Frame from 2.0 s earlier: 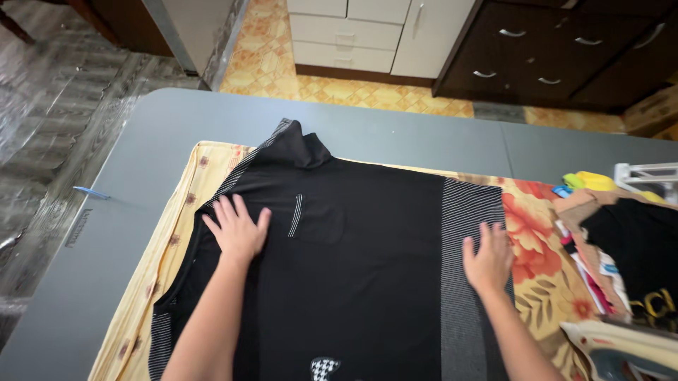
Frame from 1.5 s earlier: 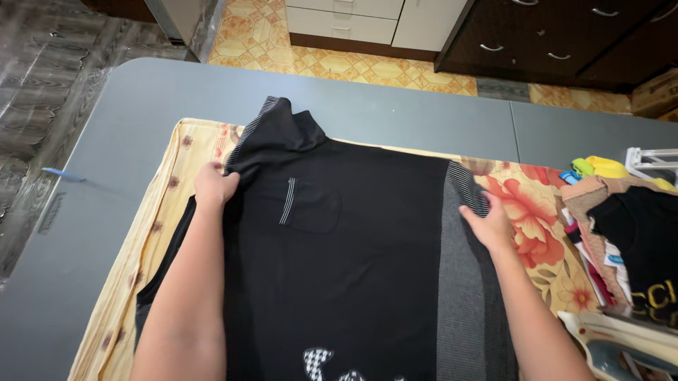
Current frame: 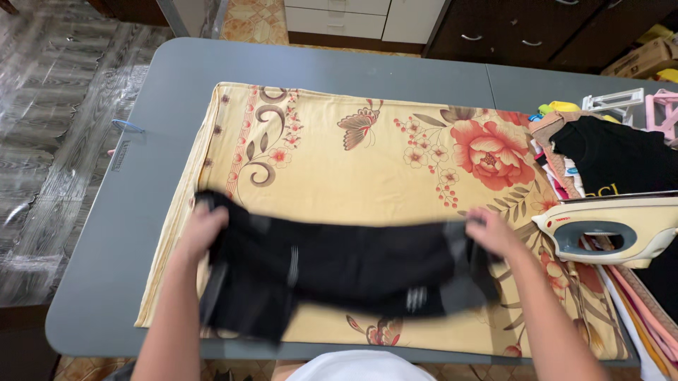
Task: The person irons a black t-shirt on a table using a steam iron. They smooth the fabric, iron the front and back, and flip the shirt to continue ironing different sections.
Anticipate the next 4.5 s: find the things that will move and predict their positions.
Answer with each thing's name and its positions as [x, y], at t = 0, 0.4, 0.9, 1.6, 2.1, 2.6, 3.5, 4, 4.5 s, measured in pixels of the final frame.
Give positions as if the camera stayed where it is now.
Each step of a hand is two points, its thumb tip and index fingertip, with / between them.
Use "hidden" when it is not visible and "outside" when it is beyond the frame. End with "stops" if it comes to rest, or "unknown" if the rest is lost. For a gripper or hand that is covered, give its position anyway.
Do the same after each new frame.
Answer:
black t-shirt with striped trim: [344, 265] [345, 87] [348, 184] [343, 198] [347, 214] [352, 216] [343, 222] [337, 210] [342, 202]
left hand: [224, 215]/[223, 209] [214, 124]/[187, 99] [239, 244]/[221, 224] [234, 294]/[207, 274] [207, 360]/[218, 360] [218, 301]/[209, 304] [199, 246]/[175, 238] [218, 176]/[205, 173] [229, 148]/[211, 140]
right hand: [469, 228]/[466, 223] [508, 150]/[513, 145] [464, 270]/[465, 240] [513, 284]/[519, 289] [504, 288]/[517, 286] [511, 293]/[525, 293] [499, 264]/[511, 259] [467, 189]/[479, 184] [474, 151]/[490, 152]

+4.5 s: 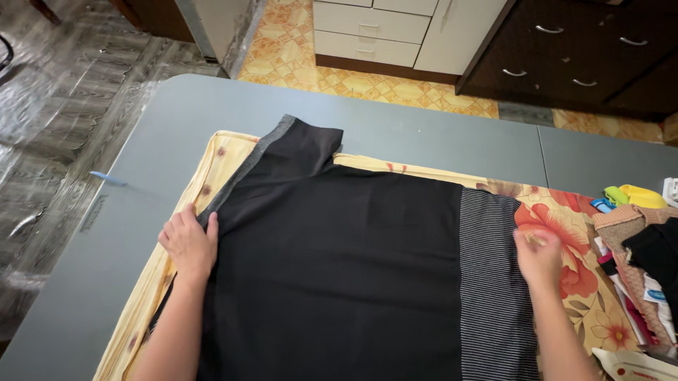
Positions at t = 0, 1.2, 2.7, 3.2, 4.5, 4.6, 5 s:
black t-shirt with striped trim: [344, 291] [342, 276] [346, 297] [348, 286] [343, 311] stops
cream and blue steam iron: [638, 367] [638, 367] [638, 367] [638, 367] outside outside outside
left hand: [212, 217]/[191, 207] [332, 171]/[334, 149] [506, 305]/[501, 267] [529, 268]/[521, 233] outside outside/[546, 379] outside/[364, 349]
right hand: [517, 235]/[538, 237] [526, 197]/[532, 184] [517, 271]/[520, 260] [533, 254]/[545, 253] outside outside outside

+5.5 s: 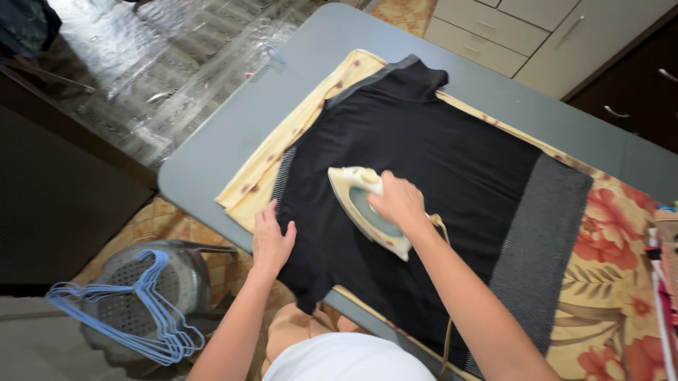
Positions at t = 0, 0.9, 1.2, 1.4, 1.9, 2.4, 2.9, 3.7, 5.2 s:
cream and blue steam iron: [369, 208] [304, 176] [324, 203] [302, 180] [358, 227] [324, 147] [310, 150] [388, 158] [339, 120]
left hand: [292, 224]/[274, 205] [269, 200]/[259, 202] [268, 199]/[261, 199] [269, 201]/[261, 200] [269, 198]/[259, 206] [268, 183]/[266, 192] [264, 177]/[263, 189] [329, 133]/[324, 108] [320, 124]/[308, 97]
right hand: [373, 194]/[385, 187] [314, 168]/[318, 160] [333, 197]/[338, 189] [311, 172]/[315, 164] [363, 224]/[374, 213] [318, 132]/[338, 129] [308, 137]/[328, 134] [396, 151]/[411, 148] [345, 110]/[359, 107]

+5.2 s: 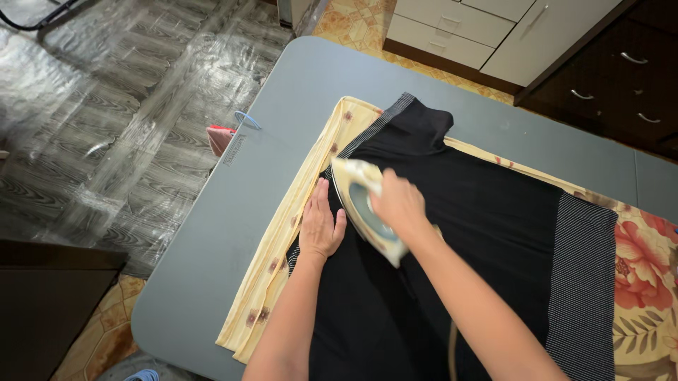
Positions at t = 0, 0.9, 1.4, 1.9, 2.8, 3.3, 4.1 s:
cream and blue steam iron: [368, 206] [435, 192] [468, 286] [486, 205] [516, 297] [567, 253] [554, 276]
left hand: [342, 211]/[323, 181] [347, 212]/[342, 186] [374, 215]/[356, 185] [399, 229]/[392, 195] [425, 231]/[404, 203] [463, 262]/[452, 229] [463, 259]/[453, 227]
right hand: [372, 193]/[387, 187] [448, 181]/[458, 172] [482, 281]/[495, 274] [499, 196]/[507, 186] [534, 292]/[550, 284] [581, 243]/[596, 239] [557, 251]/[578, 259]

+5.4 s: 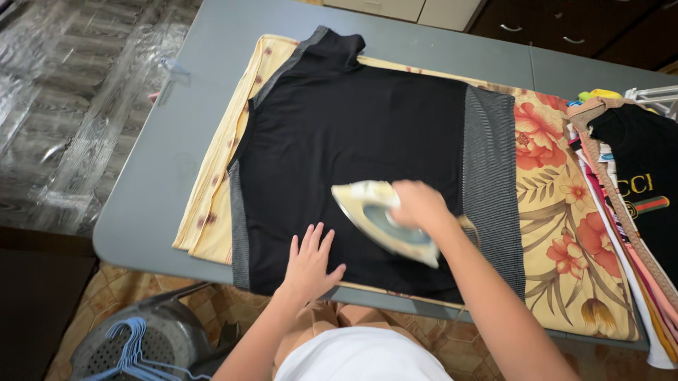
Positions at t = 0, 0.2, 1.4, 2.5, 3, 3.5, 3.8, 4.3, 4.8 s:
cream and blue steam iron: [385, 219] [401, 287] [352, 255] [451, 277] [500, 255] [499, 292] [528, 294] [495, 212] [508, 212]
left hand: [341, 267]/[329, 230] [294, 263]/[266, 238] [243, 230]/[234, 237] [340, 233]/[329, 220] [341, 237]/[332, 226] [403, 207]/[392, 198] [411, 225]/[397, 205] [418, 237]/[407, 210] [452, 290]/[461, 256]
right hand: [395, 210]/[396, 200] [410, 280]/[414, 270] [358, 247]/[357, 236] [456, 276]/[453, 252] [510, 250]/[512, 235] [517, 289]/[510, 283] [533, 293]/[543, 278] [493, 185]/[512, 184] [513, 189]/[533, 193]

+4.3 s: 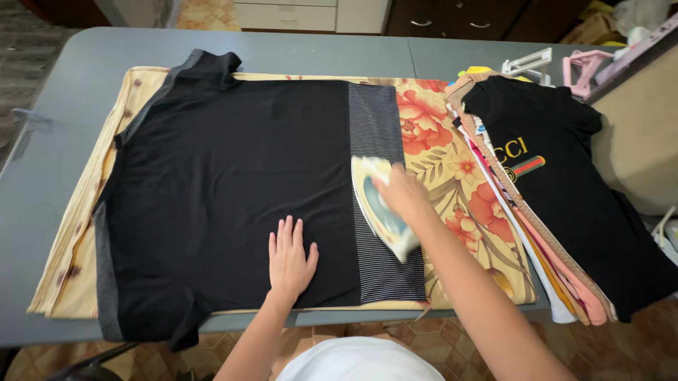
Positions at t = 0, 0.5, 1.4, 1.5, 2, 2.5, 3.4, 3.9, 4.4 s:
cream and blue steam iron: [383, 205] [399, 203] [390, 168] [392, 178] [387, 122] [376, 127] [410, 123] [415, 122] [398, 129]
left hand: [314, 244]/[298, 219] [354, 291]/[360, 256] [343, 180]/[334, 156] [338, 172]/[327, 149] [335, 158]/[325, 134] stops
right hand: [373, 179]/[395, 175] [396, 180]/[419, 180] [390, 148]/[411, 147] [388, 160]/[404, 157] [382, 103]/[401, 100] [372, 107]/[391, 107] [408, 101]/[428, 99] [414, 101]/[433, 100] [396, 108]/[417, 109]

